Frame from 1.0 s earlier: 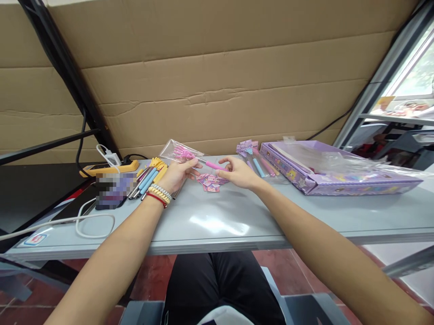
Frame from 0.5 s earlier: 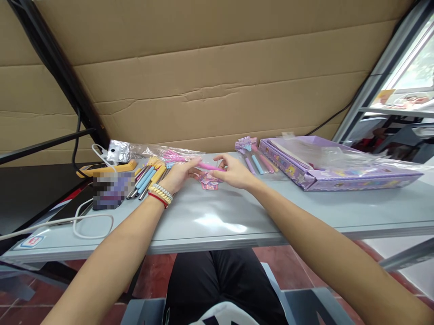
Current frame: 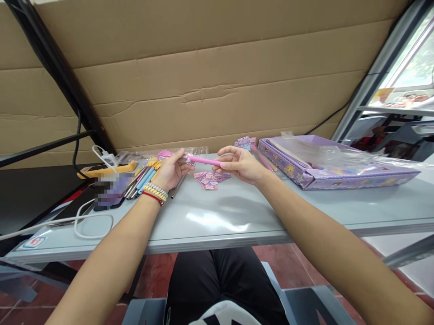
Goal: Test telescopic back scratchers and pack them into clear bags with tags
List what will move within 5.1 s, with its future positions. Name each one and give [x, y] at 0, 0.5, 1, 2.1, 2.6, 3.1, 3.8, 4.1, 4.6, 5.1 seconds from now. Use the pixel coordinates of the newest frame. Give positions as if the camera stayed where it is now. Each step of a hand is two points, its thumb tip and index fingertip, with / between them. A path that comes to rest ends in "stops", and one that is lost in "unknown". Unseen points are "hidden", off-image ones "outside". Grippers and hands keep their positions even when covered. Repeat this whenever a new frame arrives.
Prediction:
pink back scratcher: [192, 159] [185, 159] [184, 159] [192, 156] [186, 159] [199, 157] [187, 148] [185, 148] [189, 146] [196, 149]
clear plastic bag: [178, 154] [171, 153] [176, 154] [189, 153] [183, 156] [197, 153] [184, 142] [183, 141] [187, 139] [196, 145]
left hand: [186, 149]/[188, 155] [201, 160]/[202, 171] [206, 168]/[206, 180] [206, 164]/[206, 172] [197, 163]/[196, 168] [210, 170]/[206, 175] [202, 170]/[196, 168] [201, 169]/[195, 168] [201, 171]/[196, 170] [202, 175]/[197, 174]
right hand: [220, 166]/[220, 155] [210, 180]/[215, 163] [208, 181]/[206, 165] [208, 178]/[204, 166] [208, 181]/[206, 180] [207, 179]/[212, 180] [220, 172]/[220, 171] [220, 170]/[221, 168] [222, 174]/[226, 172] [225, 168]/[224, 169]

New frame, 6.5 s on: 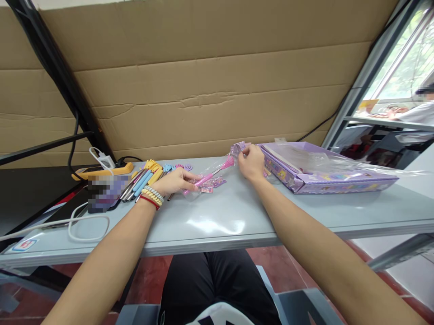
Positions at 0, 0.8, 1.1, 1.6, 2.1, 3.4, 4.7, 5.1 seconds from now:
pink back scratcher: [214, 172] [202, 163] stops
clear plastic bag: [216, 170] [210, 159] stops
small purple paper tag: [237, 149] [245, 148] [244, 149] [243, 149] [243, 149] [244, 149] [237, 153] [237, 152]
left hand: [198, 190]/[203, 185] [189, 171]/[186, 167] [186, 170]/[184, 165] [187, 170]/[184, 166] [188, 170]/[184, 166] stops
right hand: [243, 154]/[242, 154] [247, 151]/[248, 147] [246, 154]/[246, 148] [243, 155]/[247, 149] [246, 156]/[246, 150] [241, 158]/[249, 152] [236, 158]/[242, 155] [239, 143]/[237, 150]

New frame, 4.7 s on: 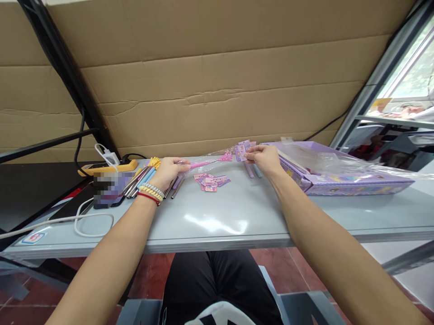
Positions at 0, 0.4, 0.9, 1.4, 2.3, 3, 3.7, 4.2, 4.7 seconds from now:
pink back scratcher: [206, 162] [205, 162] [215, 166] [216, 172] [209, 159] [206, 163] [254, 151] [257, 161] [263, 162]
clear plastic bag: [213, 160] [213, 160] [217, 164] [218, 171] [209, 149] [202, 157] [252, 147] [257, 159] [261, 160]
small purple paper tag: [241, 152] [242, 151] [244, 151] [242, 148] [213, 117] [191, 135] [248, 127] [250, 142] [254, 143]
left hand: [194, 168]/[190, 165] [194, 166]/[189, 164] [199, 175]/[197, 169] [204, 195]/[204, 192] [210, 184]/[207, 180] [209, 186]/[217, 184] [194, 176]/[199, 173] [192, 177]/[198, 177] [194, 178]/[198, 178]
right hand: [241, 157]/[247, 154] [245, 141]/[242, 149] [244, 152]/[246, 153] [244, 146]/[246, 144] [206, 193]/[206, 192] [210, 189]/[223, 189] [248, 161]/[253, 165] [257, 165]/[265, 163] [262, 163]/[267, 161]

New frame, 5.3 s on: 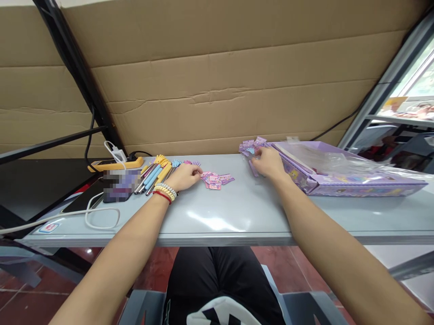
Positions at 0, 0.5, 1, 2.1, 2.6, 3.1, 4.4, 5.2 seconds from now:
purple telescopic back scratcher: [187, 176] [187, 176] [187, 176] [189, 178] [210, 173] [219, 161] stops
left hand: [198, 175]/[203, 175] [190, 167]/[193, 165] [181, 168]/[181, 166] [191, 178]/[188, 180] [206, 176]/[203, 179] [191, 161]/[192, 164] [195, 168]/[194, 169] [192, 162]/[194, 163]
right hand: [254, 159]/[254, 156] [230, 174]/[229, 175] [230, 175]/[230, 176] [228, 178]/[227, 179] [218, 182]/[209, 165] [226, 161]/[228, 161] [232, 157]/[235, 158] [231, 155]/[237, 162]

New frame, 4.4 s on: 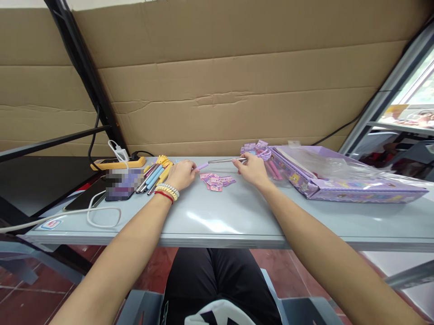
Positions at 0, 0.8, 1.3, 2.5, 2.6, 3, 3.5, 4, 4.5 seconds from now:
purple telescopic back scratcher: [224, 161] [222, 160] [222, 162] [223, 165] [224, 165] [222, 167] [221, 162] [231, 169] [231, 174]
left hand: [197, 170]/[195, 170] [194, 163]/[195, 164] [199, 165]/[197, 166] [206, 170]/[200, 175] [206, 170]/[200, 175] [207, 168]/[198, 176] [203, 165]/[192, 174] [209, 175]/[206, 177] [213, 176]/[215, 176]
right hand: [233, 160]/[236, 161] [233, 157]/[238, 165] [233, 159]/[240, 166] [230, 160]/[239, 166] [230, 160]/[238, 166] [228, 163]/[236, 168] [249, 148]/[252, 147] [258, 150]/[264, 155] [258, 155]/[259, 161]

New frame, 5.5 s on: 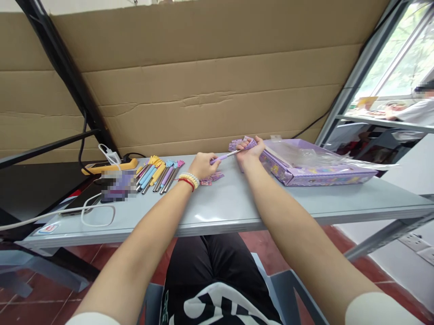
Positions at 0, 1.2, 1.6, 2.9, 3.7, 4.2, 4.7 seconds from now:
purple telescopic back scratcher: [229, 154] [240, 155] [236, 160] [209, 155] [208, 150] [218, 142] [226, 143]
left hand: [220, 162]/[218, 164] [229, 166]/[234, 162] [228, 167]/[231, 166] [209, 156]/[210, 158] [199, 152]/[201, 152] [162, 146]/[166, 147] [165, 147]/[170, 147]
right hand: [251, 128]/[248, 143] [259, 134]/[254, 142] [253, 138]/[254, 147] [217, 145]/[224, 148] [220, 142]/[225, 146] [283, 138]/[284, 139] [300, 137]/[302, 137]

